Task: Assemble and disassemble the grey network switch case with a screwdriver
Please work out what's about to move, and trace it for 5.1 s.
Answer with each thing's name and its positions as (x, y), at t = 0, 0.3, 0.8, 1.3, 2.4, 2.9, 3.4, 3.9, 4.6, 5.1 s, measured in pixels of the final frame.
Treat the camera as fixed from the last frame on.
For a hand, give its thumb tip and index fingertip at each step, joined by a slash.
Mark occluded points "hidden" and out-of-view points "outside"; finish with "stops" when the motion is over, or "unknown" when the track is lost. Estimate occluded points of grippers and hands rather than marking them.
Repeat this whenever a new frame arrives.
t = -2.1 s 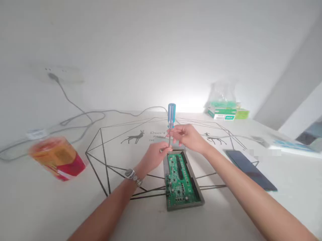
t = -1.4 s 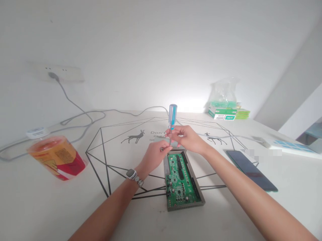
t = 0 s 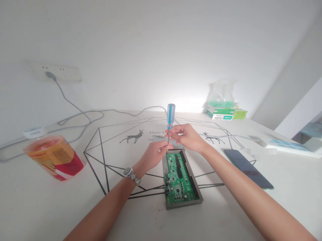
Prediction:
right hand: (169, 135)/(166, 137) (168, 132)/(171, 136) (169, 134)/(168, 136) (167, 133)/(170, 137) (170, 128)/(168, 128) (168, 128)/(175, 129) (165, 128)/(175, 128) (169, 131)/(167, 129) (168, 130)/(173, 128) (169, 129)/(175, 129)

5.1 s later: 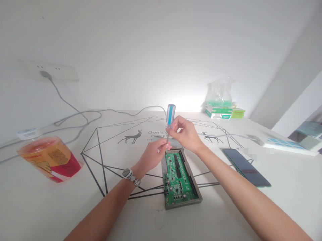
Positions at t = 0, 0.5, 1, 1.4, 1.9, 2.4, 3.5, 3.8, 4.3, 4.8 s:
blue-handled screwdriver: (170, 125) (169, 125) (169, 124) (169, 125) (170, 124) (184, 128) (188, 135) (192, 136) stops
left hand: (169, 144)/(170, 149) (168, 144)/(170, 148) (167, 145)/(170, 149) (167, 145)/(169, 149) (161, 152)/(162, 157) (158, 151)/(162, 156) (162, 148)/(162, 153) (159, 154)/(159, 158) (154, 162)/(155, 162) (153, 162)/(152, 162)
right hand: (167, 129)/(174, 129) (166, 129)/(172, 129) (166, 128)/(171, 128) (166, 129)/(172, 129) (165, 128)/(172, 126) (178, 133)/(186, 134) (183, 137)/(186, 140) (187, 136)/(190, 139) stops

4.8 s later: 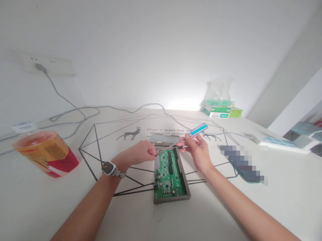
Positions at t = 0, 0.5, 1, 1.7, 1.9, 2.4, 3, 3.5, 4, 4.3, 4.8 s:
blue-handled screwdriver: (189, 135) (190, 135) (190, 134) (192, 133) (193, 132) (194, 131) (199, 125) (182, 116) (181, 120) stops
left hand: (151, 158)/(150, 158) (149, 159)/(150, 159) (153, 160)/(151, 155) (156, 156)/(150, 155) (156, 156)/(150, 155) (155, 155)/(152, 155) (168, 151)/(163, 155) (176, 145)/(172, 152) stops
right hand: (185, 134)/(188, 137) (185, 134)/(188, 137) (184, 134)/(188, 137) (187, 132)/(191, 135) (187, 132)/(192, 135) (189, 130)/(194, 135) (194, 124)/(201, 130) (178, 126)/(179, 131) (176, 129)/(177, 134) stops

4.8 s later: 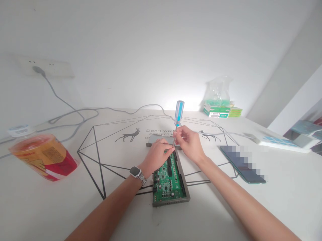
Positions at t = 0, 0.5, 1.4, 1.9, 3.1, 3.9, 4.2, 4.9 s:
left hand: (173, 147)/(173, 153) (175, 144)/(174, 147) (176, 145)/(173, 145) (175, 144)/(176, 149) (176, 144)/(174, 144) (174, 143)/(176, 150) (174, 144)/(176, 149) (173, 144)/(178, 145)
right hand: (174, 132)/(176, 135) (173, 133)/(177, 137) (172, 133)/(174, 136) (175, 130)/(171, 135) (174, 130)/(173, 134) (173, 132)/(172, 134) (172, 129)/(175, 133) (173, 126)/(179, 126)

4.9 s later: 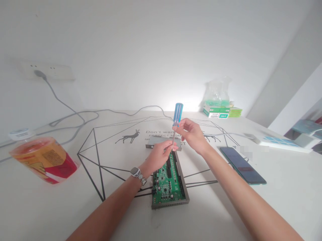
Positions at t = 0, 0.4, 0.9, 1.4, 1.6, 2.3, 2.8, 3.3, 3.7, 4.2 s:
blue-handled screwdriver: (177, 123) (176, 125) (177, 124) (177, 125) (176, 126) (178, 125) (185, 122) (209, 128) (208, 133) (208, 133)
grey switch case with green circuit board: (169, 177) (169, 177) (169, 177) (169, 177) (169, 177) (169, 177) (176, 181) (185, 185) (188, 191) (171, 186)
left hand: (173, 145)/(178, 146) (173, 145)/(178, 147) (173, 145)/(178, 149) (174, 145)/(179, 148) (173, 145)/(178, 148) (172, 147)/(174, 150) (165, 151)/(166, 157) (171, 157)/(171, 150) (186, 169)/(180, 165) (165, 170)/(162, 160)
right hand: (172, 127)/(178, 128) (172, 128)/(173, 129) (172, 126)/(180, 131) (173, 131)/(175, 129) (173, 131)/(175, 130) (171, 129)/(179, 131) (178, 125)/(182, 127) (209, 119)/(207, 128) (209, 127)/(209, 133) (208, 127)/(209, 135)

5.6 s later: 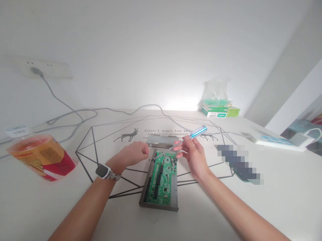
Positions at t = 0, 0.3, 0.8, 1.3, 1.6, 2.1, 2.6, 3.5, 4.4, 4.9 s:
blue-handled screwdriver: (189, 137) (189, 138) (192, 136) (195, 136) (195, 136) (196, 135) (197, 135) (197, 134) (195, 132) (198, 129)
left hand: (146, 156)/(145, 157) (142, 158)/(142, 159) (153, 156)/(151, 157) (156, 157)/(154, 158) (157, 157)/(154, 158) (159, 158)/(156, 158) (156, 158)/(152, 159) (156, 159)/(153, 160) (158, 159)/(154, 161) (163, 156)/(161, 148)
right hand: (184, 134)/(184, 140) (185, 134)/(184, 140) (188, 133)/(188, 139) (191, 132)/(191, 137) (190, 132)/(190, 138) (192, 131)/(192, 137) (193, 131)/(192, 137) (193, 131)/(192, 136) (186, 134)/(188, 137) (187, 133)/(186, 136)

